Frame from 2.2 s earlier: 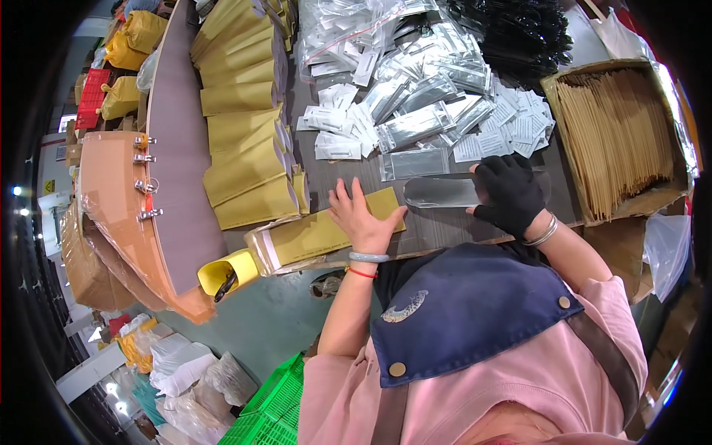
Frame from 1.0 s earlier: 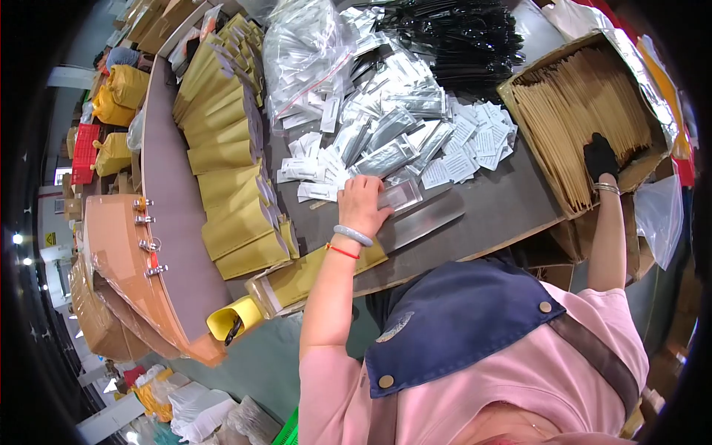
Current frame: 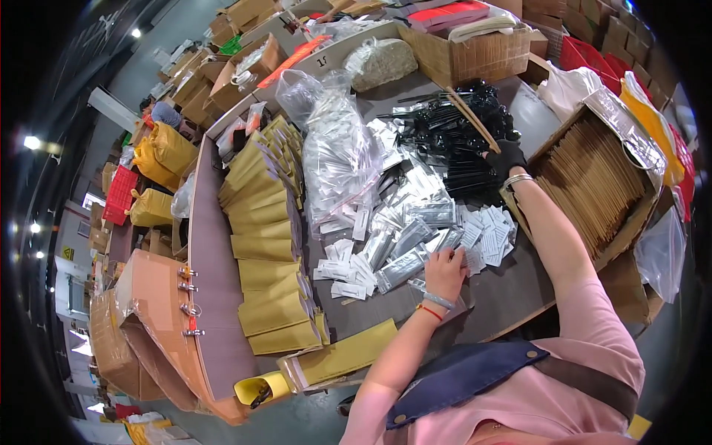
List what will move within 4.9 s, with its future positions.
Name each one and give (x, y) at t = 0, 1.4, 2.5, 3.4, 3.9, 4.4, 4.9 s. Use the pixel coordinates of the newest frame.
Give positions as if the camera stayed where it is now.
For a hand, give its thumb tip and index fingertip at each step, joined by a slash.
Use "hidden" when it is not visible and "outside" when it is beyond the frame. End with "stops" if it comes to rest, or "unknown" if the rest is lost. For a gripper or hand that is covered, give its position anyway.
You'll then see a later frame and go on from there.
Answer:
long metal scoop: (447, 313) (447, 313) (465, 294) (468, 299) stops
gold paper sleeve: (345, 354) (345, 354) (298, 337) (255, 237) (272, 279) stops
pair of tan sticks: (474, 120) (442, 301) hidden hidden hidden hidden hidden
silver foil packet: (436, 298) (431, 321) hidden hidden hidden hidden hidden
left hand: (464, 271)/(462, 250) (417, 350)/(407, 326) (353, 327)/(357, 313) (302, 258)/(257, 228) (301, 263)/(256, 234) (306, 270)/(273, 245) (292, 229)/(268, 228)
right hand: (483, 156)/(493, 154) (474, 300)/(463, 286) (479, 308)/(475, 278) (424, 30)/(427, 28) (418, 15)/(424, 10) (412, 3)/outside (422, 4)/outside

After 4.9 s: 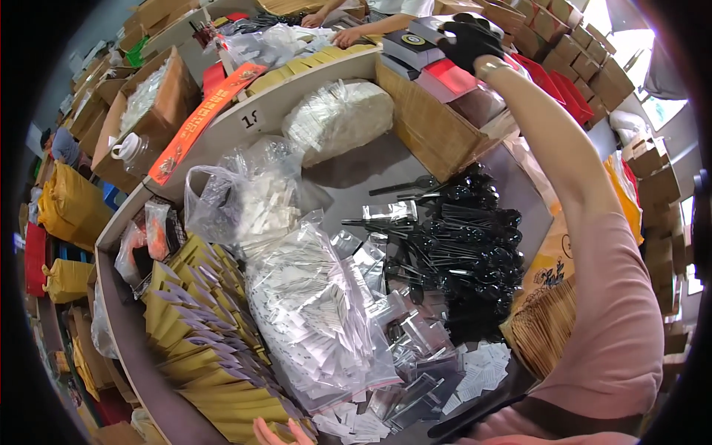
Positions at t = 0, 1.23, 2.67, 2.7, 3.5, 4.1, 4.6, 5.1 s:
stack of gold paper sleeves: (439, 33) (446, 369) outside outside outside outside outside outside
left hand: (291, 418)/(258, 418) (403, 408)/(388, 366) outside outside outside outside outside outside
right hand: (438, 42)/(445, 26) (496, 387)/(480, 342) (505, 399)/(504, 399) (505, 395)/(504, 395) (492, 350)/(491, 344) outside outside (447, 443)/(439, 437)

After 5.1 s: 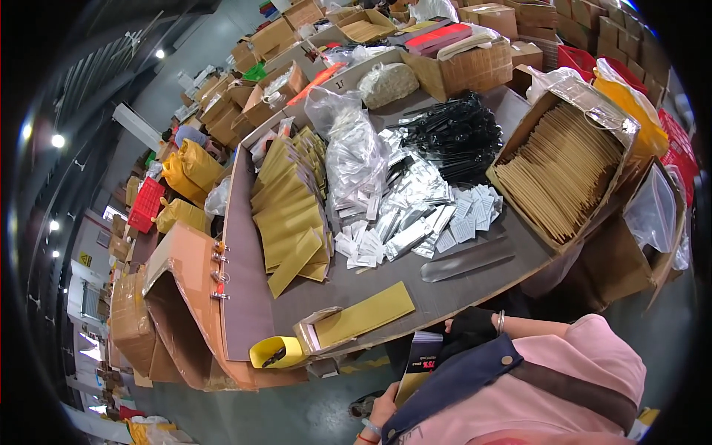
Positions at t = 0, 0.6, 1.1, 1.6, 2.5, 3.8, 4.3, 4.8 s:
stack of gold paper sleeves: (412, 382) (388, 336) (362, 319) (350, 319) (358, 315) stops
left hand: (414, 400)/(401, 381) (367, 354)/(372, 336) (363, 327)/(369, 314) (395, 331)/(387, 286) unknown
right hand: (452, 336)/(448, 331) (454, 289)/(435, 317) (427, 302)/(414, 288) (411, 306)/(406, 277) (482, 285)/(481, 263) (483, 272)/(480, 244) (486, 275)/(487, 250) (473, 277)/(467, 248)

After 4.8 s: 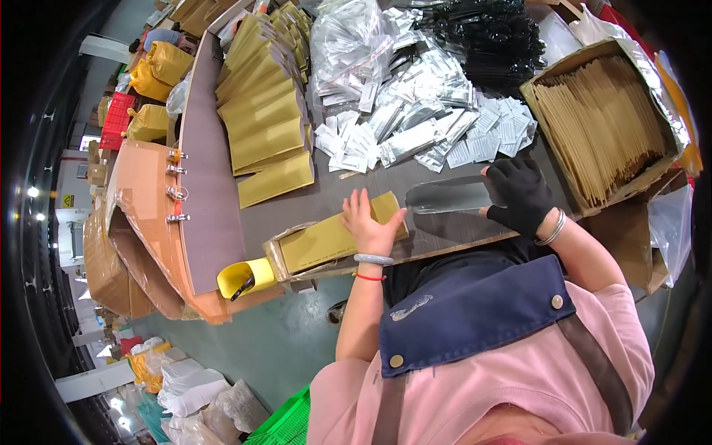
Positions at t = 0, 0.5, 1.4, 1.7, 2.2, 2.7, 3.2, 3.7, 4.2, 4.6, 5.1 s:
long metal scoop: (473, 194) (417, 207) (437, 200) stops
gold paper sleeve: (337, 236) (339, 228) (346, 223) (346, 223) (346, 223) (346, 223) (346, 223) (346, 223) (341, 224) (342, 226) (347, 228)
pair of tan sticks: hidden hidden hidden (586, 94) (501, 65) (485, 72) (490, 52) (441, 163) (439, 211) (437, 204) (452, 200)
silver foil packet: (408, 142) (408, 142) (408, 142) (411, 150) (425, 150) (448, 193) (451, 198) (447, 199) (438, 176) stops
small white sachet: hidden hidden (349, 128) (410, 154) hidden hidden hidden hidden hidden hidden hidden
left hand: (404, 211)/(361, 191) (399, 214)/(365, 188) (352, 132)/(345, 129) (410, 160)/(405, 146) (412, 162)/(412, 144) (446, 187)/(448, 160) (466, 152)/(463, 148) (431, 239)/(435, 217) (402, 242)/(390, 202) (408, 237)/(410, 198) (423, 232)/(436, 197)
right hand: (490, 210)/(490, 172) (430, 223)/(421, 186) (612, 148)/(615, 142) (592, 142)/(598, 129) (538, 110)/(541, 99) (524, 82)/(521, 77) (535, 75)/(535, 66) (477, 190)/(480, 186) (486, 200)/(473, 185) (485, 196)/(473, 183) (500, 189)/(484, 181)

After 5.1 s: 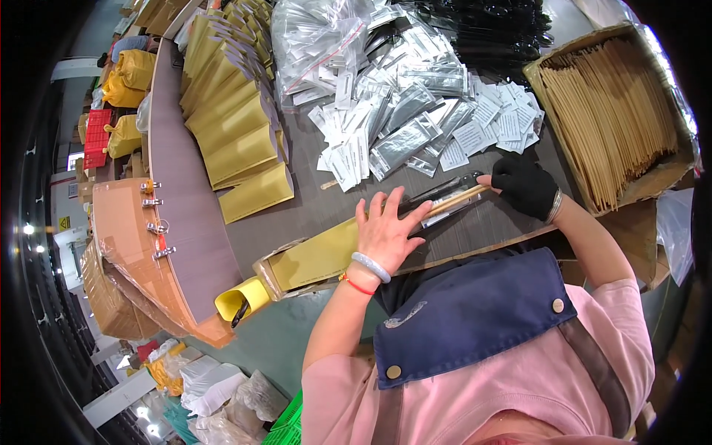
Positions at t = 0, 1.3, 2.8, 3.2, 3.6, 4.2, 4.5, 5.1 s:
gold paper sleeve: (334, 250) (350, 238) (269, 222) stops
pair of tan sticks: hidden hidden hidden hidden (618, 77) (484, 58) (500, 27) (428, 172)
silver foil packet: (405, 145) (405, 145) (405, 145) (405, 145) (410, 138) (441, 194) (443, 201) (432, 209)
small white sachet: hidden hidden (342, 154) (330, 138) (407, 150) hidden hidden hidden
small printed paper slip: hidden hidden hidden hidden (451, 159) (451, 159) (467, 148) hidden
left hand: (417, 240)/(429, 204) (417, 234)/(429, 192) (356, 164)/(333, 157) (334, 163)/(326, 164) (402, 157)/(394, 135) (458, 168)/(454, 144) (460, 145)/(454, 136) (417, 252)/(421, 229)
right hand: (501, 188)/(483, 181) (446, 215)/(451, 183) (510, 149)/(513, 118) (616, 134)/(621, 125) (627, 130)/(633, 121) (524, 67)/(523, 57) (541, 66)/(543, 52) (468, 189)/(466, 179)

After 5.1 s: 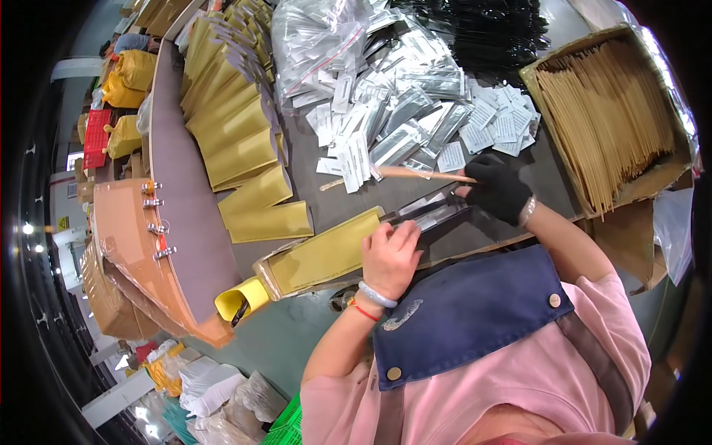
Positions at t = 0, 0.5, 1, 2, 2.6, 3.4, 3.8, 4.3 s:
long metal scoop: (428, 214) (428, 214) (429, 215) (448, 185) (451, 208) (433, 211) stops
gold paper sleeve: (328, 249) (324, 256) (336, 248) (293, 215) (254, 204) stops
gold paper sleeve: hidden hidden hidden (347, 248) (323, 255) stops
pair of tan sticks: (425, 175) (432, 216) (425, 218) hidden hidden hidden hidden hidden
silver foil packet: hidden (399, 148) (399, 148) (399, 148) (399, 148) (399, 148) (400, 146) (425, 212)
small white sachet: hidden hidden hidden hidden hidden (355, 140) (387, 170) (429, 212)
left hand: (414, 254)/(418, 231) (390, 254)/(393, 219) (416, 242)/(414, 205) (352, 216)/(359, 205) (389, 230)/(348, 207) (383, 159)/(373, 150) (394, 162)/(389, 151) (411, 233)/(418, 210)
right hand: (465, 192)/(462, 182) (481, 202)/(465, 192) (449, 222)/(435, 206) (473, 209)/(465, 168) (471, 224)/(458, 187) (620, 136)/(627, 126) (610, 138)/(616, 130) (533, 21)/(526, 7)

